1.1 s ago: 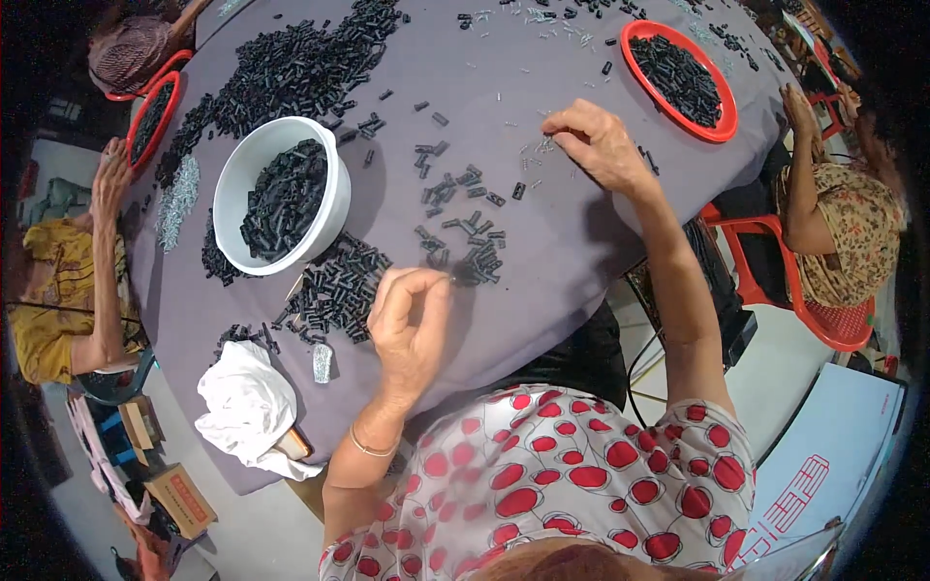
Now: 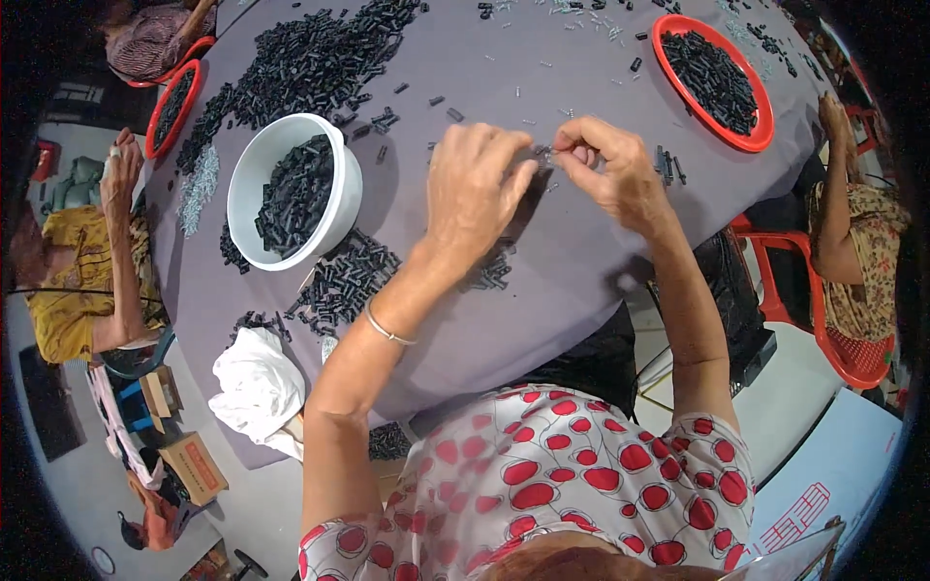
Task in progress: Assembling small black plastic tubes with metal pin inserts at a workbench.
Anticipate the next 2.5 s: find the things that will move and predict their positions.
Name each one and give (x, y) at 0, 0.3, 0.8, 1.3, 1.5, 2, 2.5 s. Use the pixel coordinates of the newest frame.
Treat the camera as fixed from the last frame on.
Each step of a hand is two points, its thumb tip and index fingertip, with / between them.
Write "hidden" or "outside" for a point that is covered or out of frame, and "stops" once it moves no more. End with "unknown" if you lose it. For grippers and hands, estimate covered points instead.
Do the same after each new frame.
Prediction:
short black plastic tube: (534, 191) (534, 191) (534, 191) (534, 191) (534, 191) (532, 207) (494, 284)
slim black plastic tube: (536, 151) (534, 157) (531, 168) hidden hidden hidden (499, 315)
small metal pin: (554, 151) (548, 179) (537, 166) hidden hidden hidden hidden
left hand: (524, 166)/(523, 146) (534, 188)/(534, 174) (523, 177)/(516, 175) (438, 204)/(431, 194) (487, 299)/(486, 286) (491, 301)/(504, 292) (474, 285)/(492, 271)
right hand: (562, 156)/(563, 146) (553, 174)/(555, 160) (566, 197)/(561, 186) (567, 188)/(563, 178) (561, 194)/(558, 178) (539, 222)/(538, 198) (508, 296)/(501, 275)

